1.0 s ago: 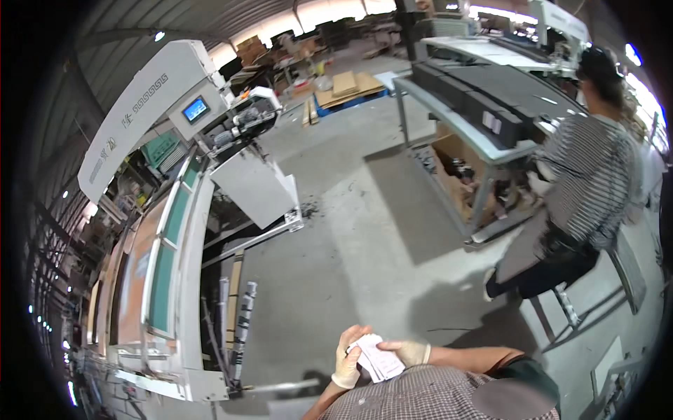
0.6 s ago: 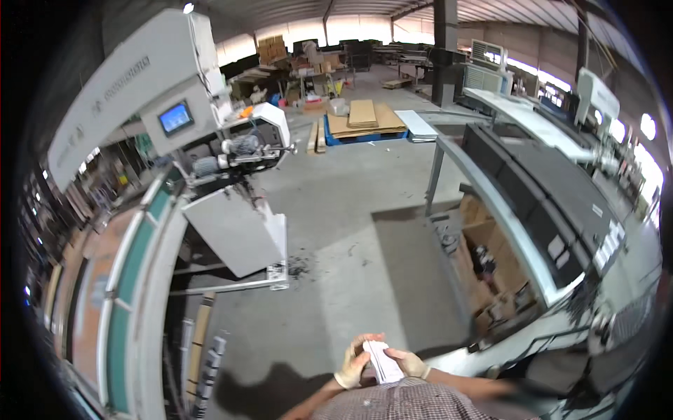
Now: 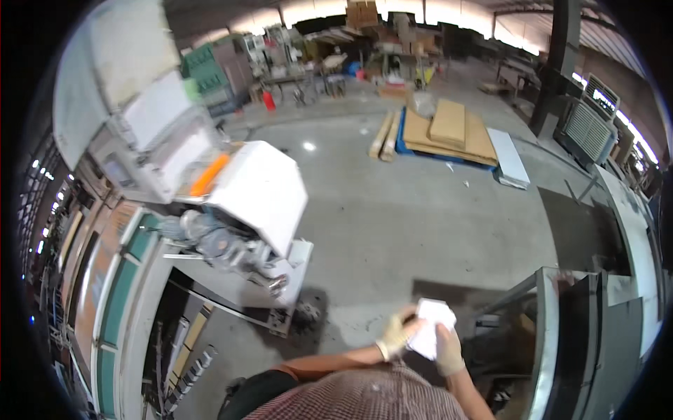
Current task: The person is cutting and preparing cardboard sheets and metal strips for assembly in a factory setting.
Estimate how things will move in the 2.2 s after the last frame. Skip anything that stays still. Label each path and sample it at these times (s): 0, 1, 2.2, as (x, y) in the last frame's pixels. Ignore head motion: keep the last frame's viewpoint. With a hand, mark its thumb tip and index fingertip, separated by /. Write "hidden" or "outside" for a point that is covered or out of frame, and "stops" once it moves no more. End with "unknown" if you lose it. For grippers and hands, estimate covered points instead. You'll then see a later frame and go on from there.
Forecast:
stack of white paper slips: (430, 328) (377, 105) (315, 71)
left hand: (423, 320)/(423, 306) (348, 99)/(346, 100) (311, 70)/(313, 71)
right hand: (437, 325)/(429, 314) (380, 100)/(373, 103) (320, 70)/(318, 71)

